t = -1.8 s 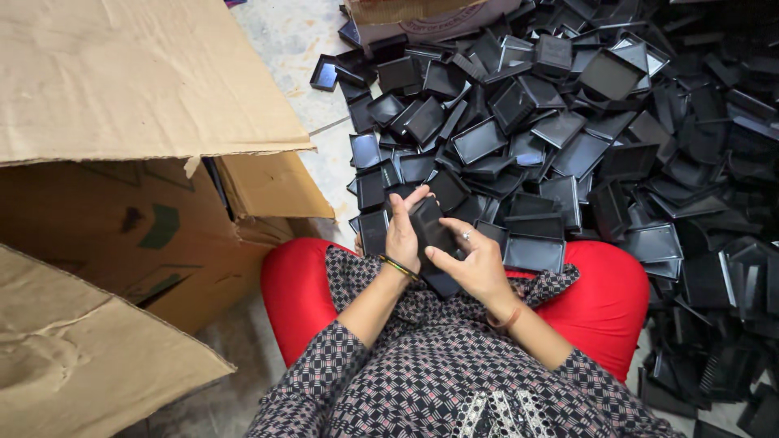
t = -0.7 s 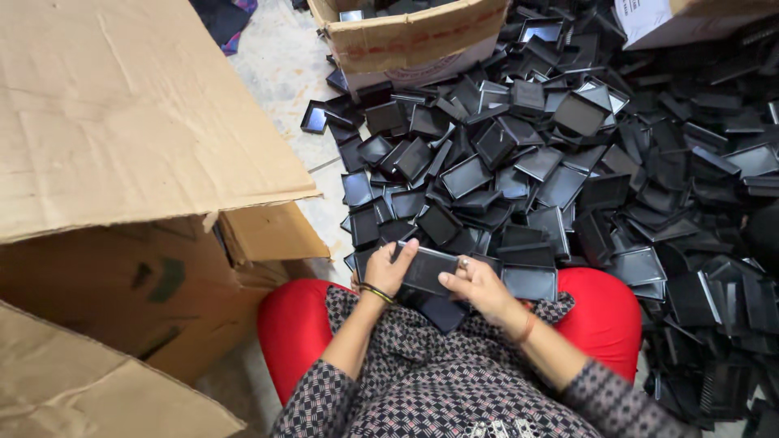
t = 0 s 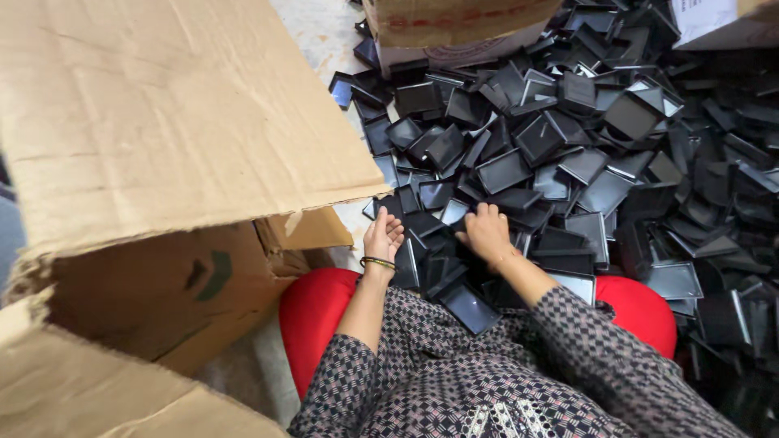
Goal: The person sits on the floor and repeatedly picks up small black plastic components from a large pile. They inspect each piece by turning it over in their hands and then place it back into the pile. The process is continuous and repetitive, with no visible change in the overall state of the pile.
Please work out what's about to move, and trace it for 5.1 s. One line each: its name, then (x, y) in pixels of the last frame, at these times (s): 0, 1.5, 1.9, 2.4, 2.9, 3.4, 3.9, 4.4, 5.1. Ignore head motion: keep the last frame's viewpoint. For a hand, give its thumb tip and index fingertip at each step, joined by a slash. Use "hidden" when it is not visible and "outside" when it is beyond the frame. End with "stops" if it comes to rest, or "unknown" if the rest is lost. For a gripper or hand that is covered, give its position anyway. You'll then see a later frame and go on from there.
black plastic case: hidden (464, 245) (446, 257) (453, 267) hidden hidden hidden hidden hidden
black plastic case: hidden hidden hidden hidden hidden hidden (409, 253) (421, 264) (441, 261)
black plastic case lid: hidden hidden hidden hidden hidden hidden (445, 148) (476, 153) (471, 238)
left hand: (381, 208)/(391, 216) (454, 230)/(461, 229) (404, 214)/(436, 211) (425, 220)/(421, 242) (361, 206)/(393, 215) (394, 212)/(428, 232) (399, 235)/(397, 221) (407, 221)/(409, 238) (407, 211)/(451, 211)
right hand: (458, 235)/(470, 218) (470, 268)/(490, 226) (449, 279)/(455, 245) (464, 286)/(468, 268) outside (472, 181)/(483, 183) (441, 173)/(440, 173) (453, 193)/(450, 188) (464, 259)/(478, 223)

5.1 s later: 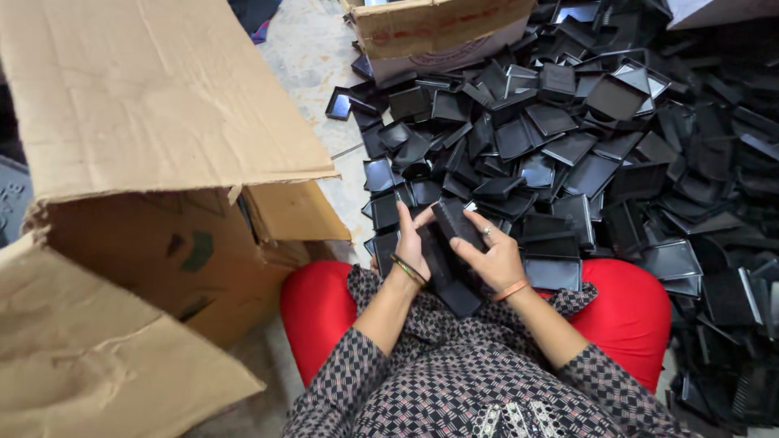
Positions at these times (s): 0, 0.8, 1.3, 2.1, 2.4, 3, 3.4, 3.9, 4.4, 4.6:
black plastic case: hidden hidden hidden (443, 287) (423, 253) (431, 267) (418, 253) (437, 256) (441, 261) (430, 238)
black plastic case lid: hidden hidden hidden hidden hidden (447, 228) (426, 239) hidden hidden hidden
left hand: (400, 207)/(443, 205) (419, 216)/(419, 238) (360, 217)/(389, 225) (423, 232)/(448, 242) (422, 237)/(428, 221) (430, 224)/(442, 225) (378, 211)/(417, 208) (387, 218)/(426, 217) (409, 218)/(412, 239) (371, 206)/(399, 221)
right hand: (451, 247)/(465, 213) (451, 275)/(456, 264) (469, 109)/(466, 118) (459, 271)/(464, 265) (445, 192)/(451, 175) (462, 247)/(477, 214) (431, 255)/(435, 231) (436, 284)/(442, 248) (443, 279)/(441, 257) (457, 232)/(461, 226)

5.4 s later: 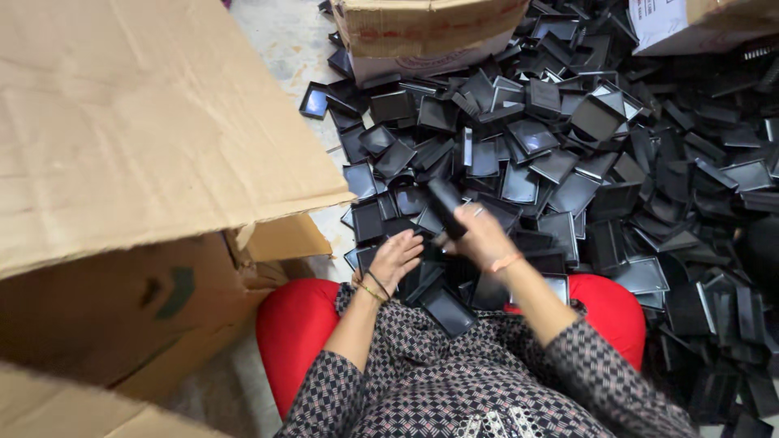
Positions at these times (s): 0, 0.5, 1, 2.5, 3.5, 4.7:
black plastic case: (446, 207) (392, 255) (420, 285) (432, 202) hidden hidden
black plastic case lid: hidden (440, 169) (440, 232) hidden hidden hidden
black plastic case: hidden hidden hidden hidden (396, 225) (413, 216)
left hand: (404, 231)/(413, 230) (384, 231)/(380, 223) (426, 235)/(444, 254) (361, 192)/(388, 220) (383, 209)/(385, 200) (410, 218)/(420, 215)
right hand: (457, 212)/(448, 213) (424, 193)/(435, 188) (471, 236)/(467, 238) (450, 218)/(447, 225) (413, 207)/(405, 197) (438, 238)/(450, 218)

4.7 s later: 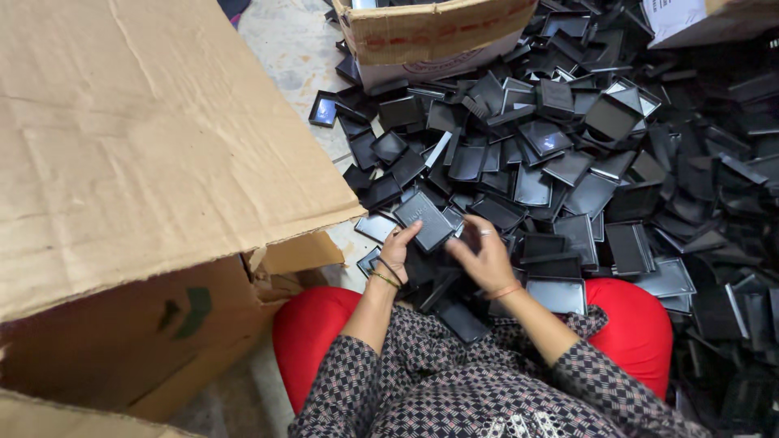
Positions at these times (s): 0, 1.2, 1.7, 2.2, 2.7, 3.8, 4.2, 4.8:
black plastic case: (425, 221) (408, 242) (455, 58) hidden hidden hidden hidden hidden
black plastic case: hidden hidden hidden (452, 218) (408, 252) (425, 235) (415, 251) (495, 8)
left hand: (421, 223)/(431, 221) (366, 218)/(394, 223) (383, 215)/(391, 210) (389, 219)/(429, 234) (394, 229)/(389, 224) (388, 207)/(422, 212) (375, 213)/(410, 212) (388, 212)/(402, 212)
right hand: (451, 244)/(462, 223) (425, 268)/(425, 245) (465, 109)/(461, 116) (461, 202)/(462, 195) (462, 115)/(463, 87) (431, 242)/(437, 220) (419, 276)/(420, 240) (510, 72)/(490, 77)

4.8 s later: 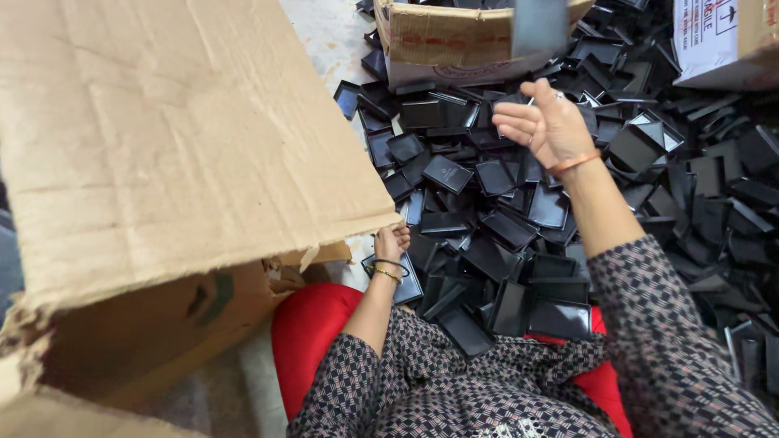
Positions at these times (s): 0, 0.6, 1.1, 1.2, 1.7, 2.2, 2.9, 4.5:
black plastic case: hidden (456, 183) (407, 256) (407, 261) (414, 268) (411, 266) (438, 239) (482, 101)
left hand: (395, 213)/(409, 215) (402, 219)/(413, 223) (390, 225)/(392, 223) (394, 230)/(394, 229) (405, 236)/(405, 235) (404, 233)/(406, 232) (420, 221)/(427, 212) (396, 207)/(410, 212)
right hand: (544, 90)/(523, 93) (468, 180)/(466, 184) (474, 148)/(475, 139) (481, 155)/(493, 128) (488, 228)/(486, 218) (438, 216)/(453, 178) (437, 250)/(455, 238) (500, 141)/(476, 151)

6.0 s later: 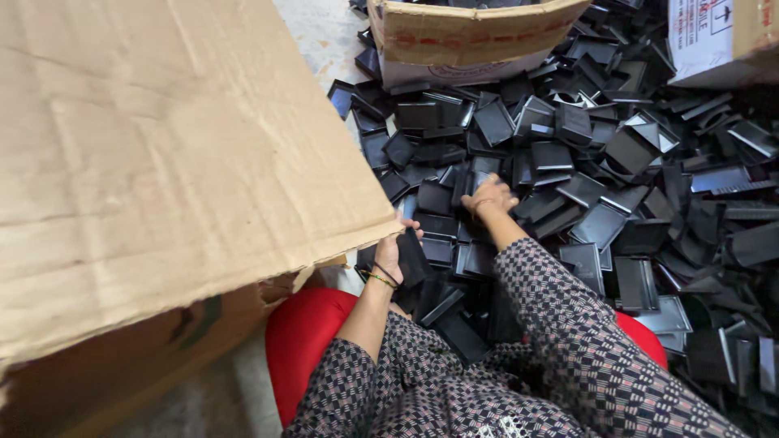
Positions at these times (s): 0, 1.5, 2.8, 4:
black plastic case: (411, 257) (457, 156) hidden hidden
left hand: (400, 215)/(411, 218) (401, 205)/(416, 205) (418, 227)/(422, 222) (392, 212)/(420, 216)
right hand: (453, 196)/(494, 171) (461, 187)/(457, 181) (518, 197)/(522, 194) (425, 256)/(433, 232)

